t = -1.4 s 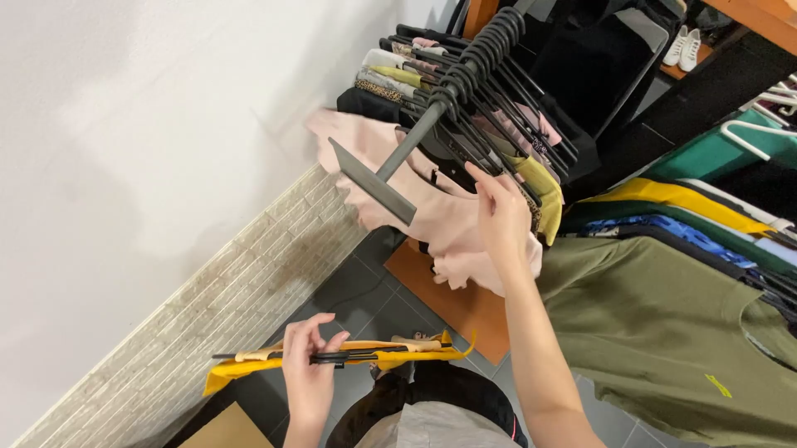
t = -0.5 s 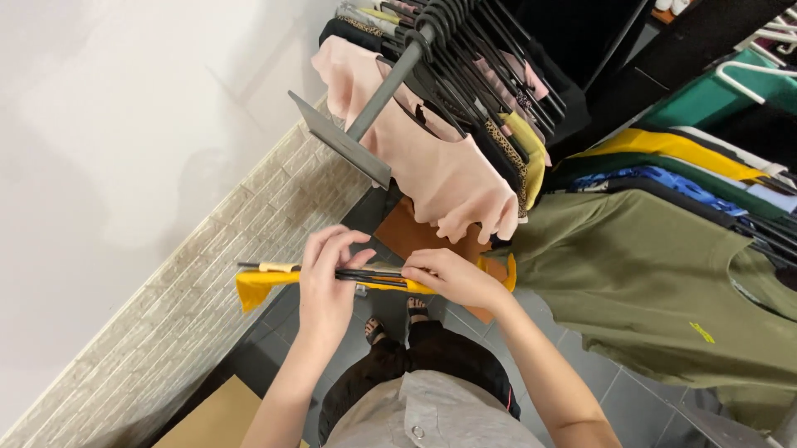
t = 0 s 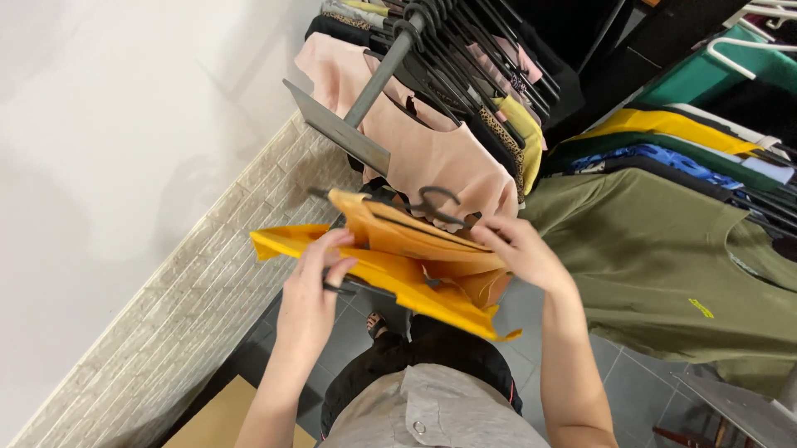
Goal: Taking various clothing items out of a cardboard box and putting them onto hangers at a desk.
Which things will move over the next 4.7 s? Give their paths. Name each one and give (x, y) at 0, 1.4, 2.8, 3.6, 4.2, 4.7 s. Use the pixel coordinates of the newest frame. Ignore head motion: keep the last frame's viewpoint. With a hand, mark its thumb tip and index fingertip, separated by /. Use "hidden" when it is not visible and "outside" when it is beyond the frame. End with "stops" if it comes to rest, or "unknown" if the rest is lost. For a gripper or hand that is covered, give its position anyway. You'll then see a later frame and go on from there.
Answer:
light orange tank top on a hanger: (417, 243) (397, 171) (733, 389) outside stops
mustard yellow T-shirt on a hanger: (380, 276) (337, 309) (506, 385) outside outside (753, 372)
left hand: (351, 262)/(347, 230) (312, 312)/(322, 289) (456, 386)/(476, 380) outside (603, 441)/(622, 423) (430, 412)/(438, 391)
right hand: (477, 229)/(476, 245) (420, 139)/(403, 117) (771, 325)/(754, 305) (767, 402)/(784, 392) (762, 446)/(750, 433) outside

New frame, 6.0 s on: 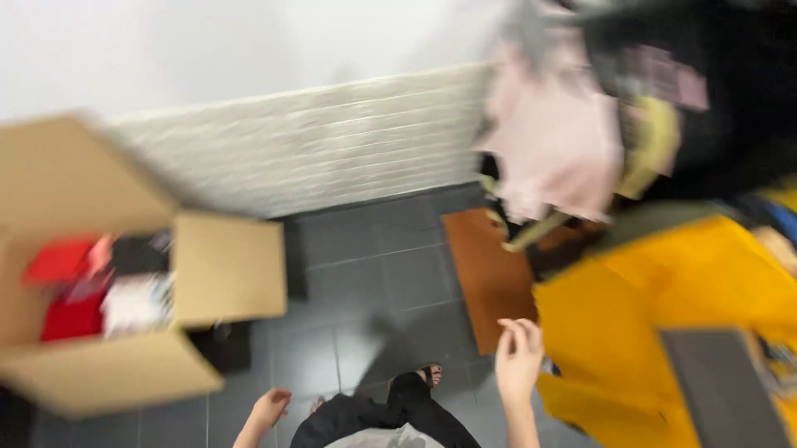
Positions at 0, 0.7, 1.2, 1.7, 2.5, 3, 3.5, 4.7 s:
black polka-dot top: (139, 254) (139, 254) (139, 254) (139, 254) (139, 254) (139, 254) (150, 263) outside
left hand: (290, 395)/(294, 393) outside unknown
right hand: (511, 330)/(501, 321) (328, 385)/(322, 385) (218, 377)/(215, 382) (85, 379)/(88, 385) (93, 385)/(89, 386) (130, 294)/(140, 295) (156, 282)/(155, 288) outside

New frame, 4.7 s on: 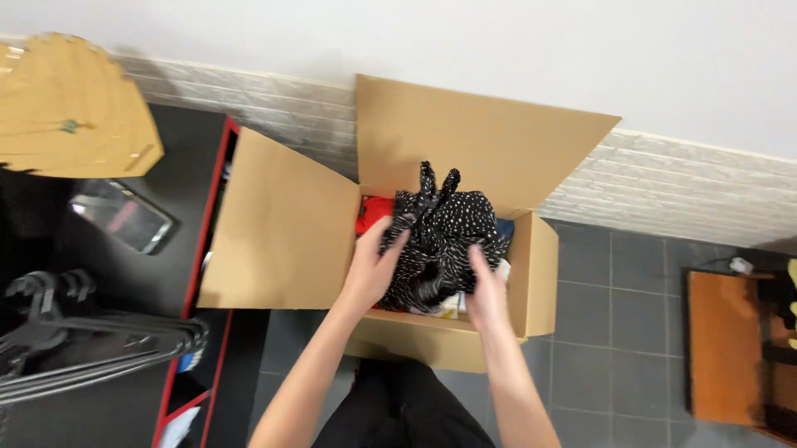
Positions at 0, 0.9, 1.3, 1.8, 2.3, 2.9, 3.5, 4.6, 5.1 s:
black polka-dot top: (438, 243) (366, 384) (325, 408) outside outside outside outside outside outside
left hand: (409, 233)/(412, 224) (286, 385)/(296, 367) outside outside outside outside outside outside outside
right hand: (471, 250)/(487, 256) (377, 321)/(367, 297) (401, 318)/(385, 303) (369, 369)/(346, 383) (293, 398)/(301, 415) outside outside outside (112, 316)/(103, 307)

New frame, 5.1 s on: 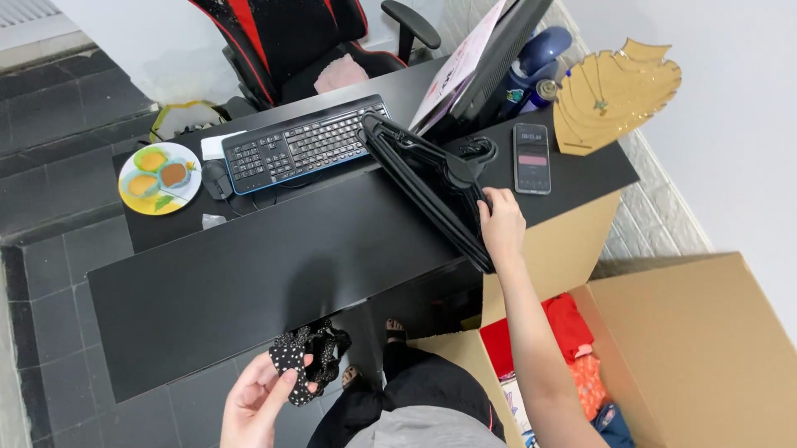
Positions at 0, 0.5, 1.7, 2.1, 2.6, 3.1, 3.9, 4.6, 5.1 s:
black polka-dot top: (311, 355) (343, 331) outside outside (211, 402) (220, 420) (266, 397) (283, 379) (277, 387)
black plastic hanger: (436, 184) (441, 182) (368, 282) (293, 303) (215, 262) (186, 306) (246, 320) (263, 314) (274, 321)
left hand: (292, 374)/(297, 349) (304, 341)/(311, 324) (137, 438)/(131, 442) (135, 441)/(111, 425) outside outside (136, 426)/(130, 416) (146, 415)/(138, 401) (162, 413)/(151, 396)
right hand: (481, 203)/(484, 193) (489, 196)/(485, 189) (423, 260)/(415, 260) (343, 289)/(348, 277) (307, 346)/(301, 330) (390, 277)/(372, 261) (357, 294)/(368, 265) (400, 277)/(390, 254) (393, 276)/(383, 260)

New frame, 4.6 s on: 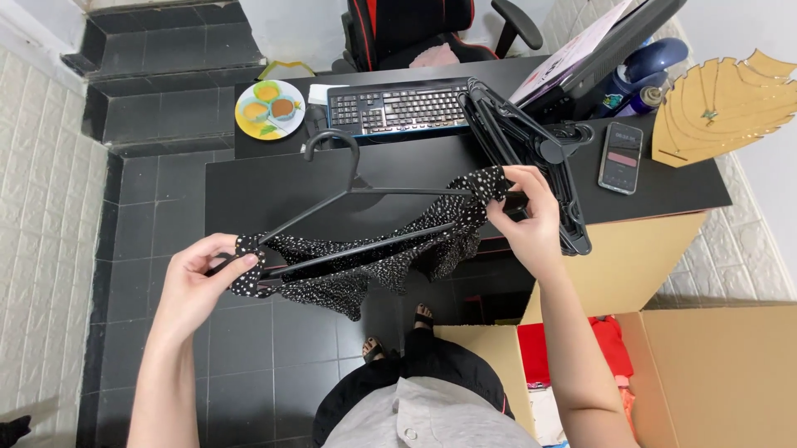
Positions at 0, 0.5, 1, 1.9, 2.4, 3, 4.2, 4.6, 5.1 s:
black polka-dot top: (374, 261) (368, 268) (382, 267) (397, 264) (402, 259) (398, 238) (374, 257) (366, 263) (373, 255)
black plastic hanger: (364, 209) (371, 217) (419, 215) (412, 207) (416, 200) (431, 111) (345, 146) stops
left hand: (258, 259)/(255, 245) (272, 259)/(267, 242) (308, 265)/(294, 229) (301, 245)/(299, 230) (298, 238)/(300, 226) (336, 254)/(328, 258) (281, 209)/(267, 188) (292, 178)/(277, 149) (294, 187)/(282, 160)
right hand: (494, 202)/(494, 175) (484, 204)/(487, 178) (459, 200)/(443, 184) (454, 189)/(437, 181) (455, 181)/(438, 174) (473, 103)/(460, 97) (362, 127)/(362, 128) (369, 125)/(370, 133) (393, 158)/(400, 139)

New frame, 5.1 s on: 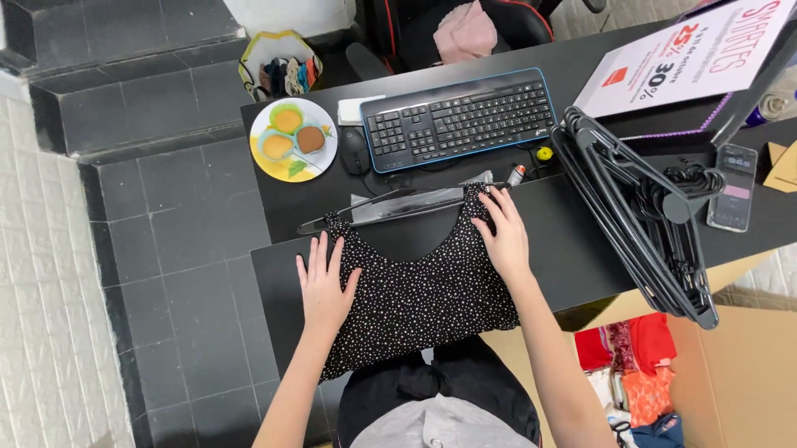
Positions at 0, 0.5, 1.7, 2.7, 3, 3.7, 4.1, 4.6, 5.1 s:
orange patterned top: (648, 395) (648, 395) (648, 395) (643, 390) (624, 382) (740, 431) outside outside outside
left hand: (359, 268)/(342, 238) (361, 272)/(344, 245) (570, 395)/(574, 397) (528, 368)/(522, 366) (547, 378)/(540, 376) (718, 415)/(677, 403) outside/(788, 437) outside outside
right hand: (473, 220)/(480, 196) (479, 213)/(478, 194) outside (621, 387)/(612, 385) (586, 391)/(586, 383) (712, 447)/(712, 437) outside outside outside

